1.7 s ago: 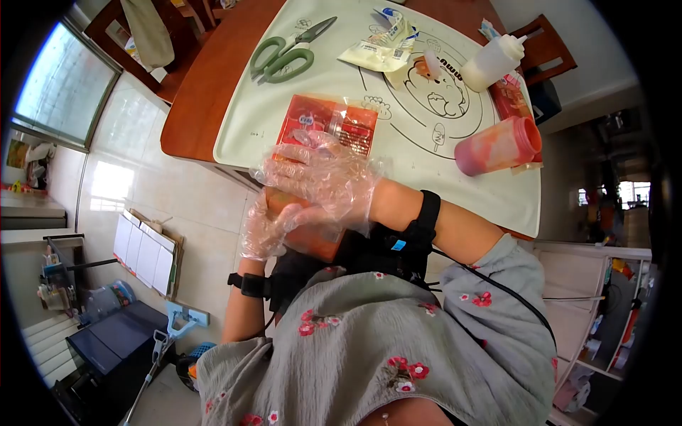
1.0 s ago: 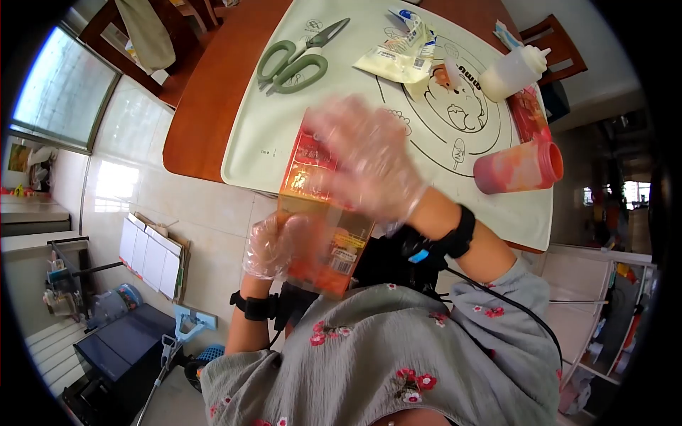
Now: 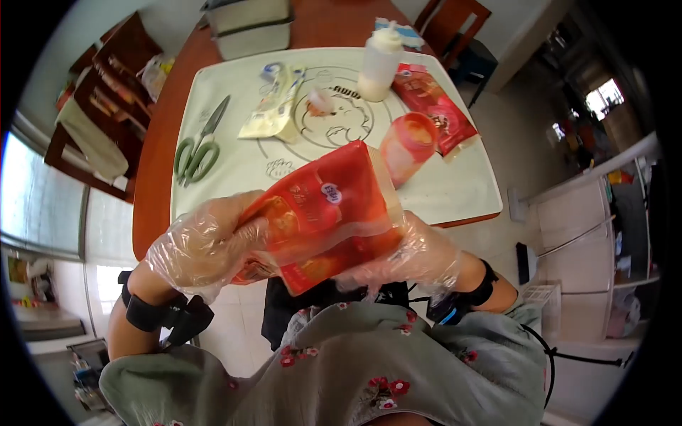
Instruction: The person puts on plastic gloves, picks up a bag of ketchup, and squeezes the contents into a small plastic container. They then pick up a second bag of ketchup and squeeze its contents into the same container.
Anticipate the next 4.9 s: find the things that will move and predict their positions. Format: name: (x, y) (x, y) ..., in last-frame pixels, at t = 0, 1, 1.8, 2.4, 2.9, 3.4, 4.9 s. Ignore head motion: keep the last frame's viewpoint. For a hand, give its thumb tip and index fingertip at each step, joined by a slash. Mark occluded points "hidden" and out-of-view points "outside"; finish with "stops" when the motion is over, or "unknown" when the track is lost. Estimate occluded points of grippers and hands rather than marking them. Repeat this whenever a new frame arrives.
large red and clear tomato ketchup pouch: (314, 222) (364, 135) (378, 134) (372, 133) (372, 129) (371, 127) (376, 132)
left hand: (271, 228)/(283, 218) (364, 159)/(330, 102) (388, 131)/(348, 91) (373, 119)/(363, 88) (388, 131)/(376, 109) (366, 116)/(367, 88) (394, 119)/(359, 95)
right hand: (356, 270)/(334, 236) (386, 173)/(347, 156) (404, 141)/(370, 120) (414, 131)/(363, 125) (404, 125)/(357, 132) (413, 124)/(363, 128) (432, 118)/(373, 106)

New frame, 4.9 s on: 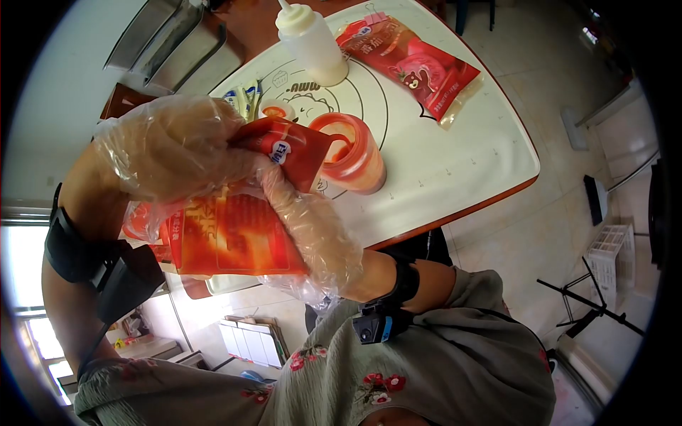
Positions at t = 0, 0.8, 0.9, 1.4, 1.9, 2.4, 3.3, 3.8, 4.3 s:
left hand: (259, 172)/(225, 156) (256, 182)/(233, 155) (249, 180)/(228, 155) (247, 189)/(243, 141) (230, 165)/(253, 135) (245, 169)/(257, 136) (246, 181)/(269, 135) (236, 196)/(272, 135) (251, 201)/(286, 137)
right hand: (281, 161)/(232, 170) (269, 162)/(227, 177) (265, 166)/(227, 178) (276, 155)/(228, 161) (279, 141)/(232, 140) (287, 135)/(226, 149) (288, 144)/(237, 140) (284, 142)/(238, 145) (289, 132)/(232, 150)

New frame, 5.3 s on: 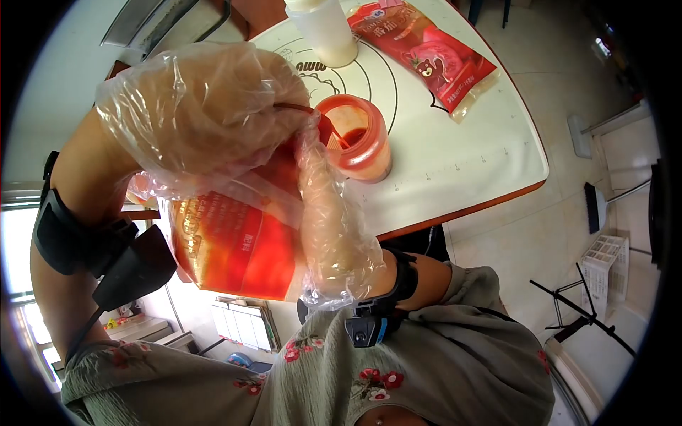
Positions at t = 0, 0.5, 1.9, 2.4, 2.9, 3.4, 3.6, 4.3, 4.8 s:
large red and clear tomato ketchup pouch: (237, 208) (243, 205) (238, 224) (238, 227) (224, 269) (205, 285) (220, 272) (196, 261) (204, 224)
left hand: (266, 184)/(286, 114) (248, 177)/(296, 115) (270, 167)/(261, 138) (221, 267)/(233, 208) (211, 297)/(216, 248) (198, 318)/(201, 265) (206, 294)/(195, 248) (203, 245)/(179, 210) (218, 185)/(194, 170)
right hand: (337, 119)/(259, 121) (329, 127)/(259, 129) (282, 186)/(249, 182) (296, 243)/(283, 221) (243, 289)/(238, 258) (264, 308)/(266, 298) (237, 296)/(243, 282) (211, 292)/(189, 240) (223, 256)/(219, 207)

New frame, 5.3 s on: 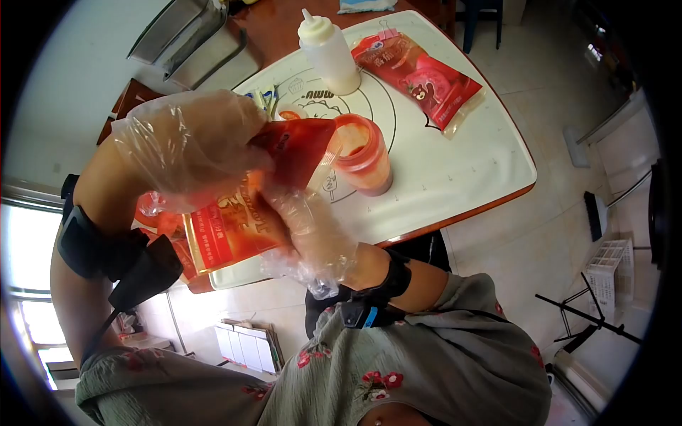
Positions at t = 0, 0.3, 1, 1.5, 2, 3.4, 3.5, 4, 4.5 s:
left hand: (253, 167)/(243, 147) (251, 166)/(234, 151) (274, 146)/(257, 135) (282, 151)/(273, 130) (265, 148)/(256, 130) (286, 145)/(276, 131) (295, 148)/(283, 132) (288, 144)/(281, 140) (270, 157)/(291, 125)
right hand: (259, 210)/(249, 191) (264, 178)/(249, 171) (286, 152)/(259, 151) (275, 160)/(254, 161) (288, 140)/(259, 143) (293, 147)/(272, 139) (294, 148)/(274, 146) (299, 152)/(274, 153) (301, 146)/(282, 143)

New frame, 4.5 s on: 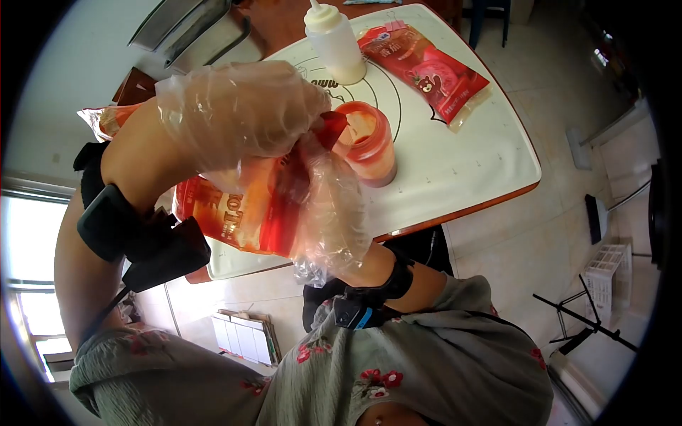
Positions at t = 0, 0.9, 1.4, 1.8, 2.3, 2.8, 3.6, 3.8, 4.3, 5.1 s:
large red and clear tomato ketchup pouch: (245, 194) (249, 195) (249, 190) (257, 190) (266, 201) (277, 208) (260, 219) (258, 200) (242, 223) (224, 251)
left hand: (273, 143)/(296, 111) (291, 142)/(301, 123) (292, 166)/(316, 125) (292, 177)/(323, 130) (340, 130)/(325, 120) (342, 133)/(317, 129) (307, 157)/(272, 153) (290, 146)/(253, 129) (216, 214)/(222, 212) (184, 232)/(189, 209)
right hand: (306, 132)/(286, 129) (316, 141)/(296, 137) (315, 142)/(303, 139) (285, 173)/(290, 152) (309, 164)/(291, 157) (290, 183)/(300, 169) (299, 196)/(279, 192) (281, 198)/(264, 176) (294, 233)/(290, 200) (305, 246)/(297, 227)

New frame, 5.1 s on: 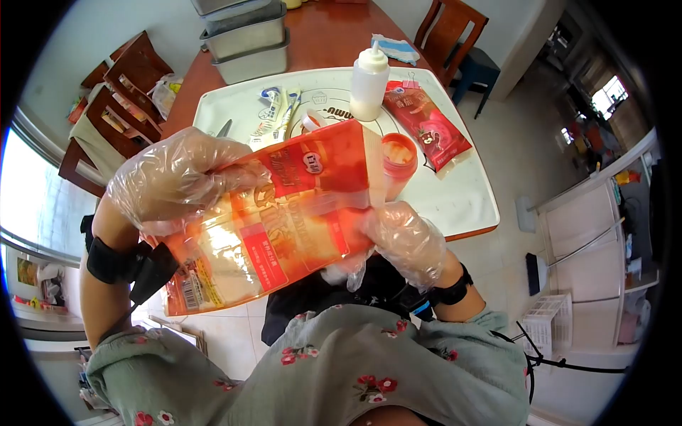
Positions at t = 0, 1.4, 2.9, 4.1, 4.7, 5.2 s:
large red and clear tomato ketchup pouch: (277, 222) (244, 95) (298, 71) (308, 61) (279, 82) (290, 58)
left hand: (253, 186)/(249, 170) (302, 165)/(300, 147) (315, 133)/(314, 118) (333, 134)/(317, 121) (327, 152)/(315, 133) (333, 147)/(307, 131)
right hand: (357, 230)/(345, 216) (339, 178)/(317, 155) (374, 151)/(349, 139) (394, 141)/(363, 126) (397, 129)/(362, 115) (391, 135)/(350, 119)

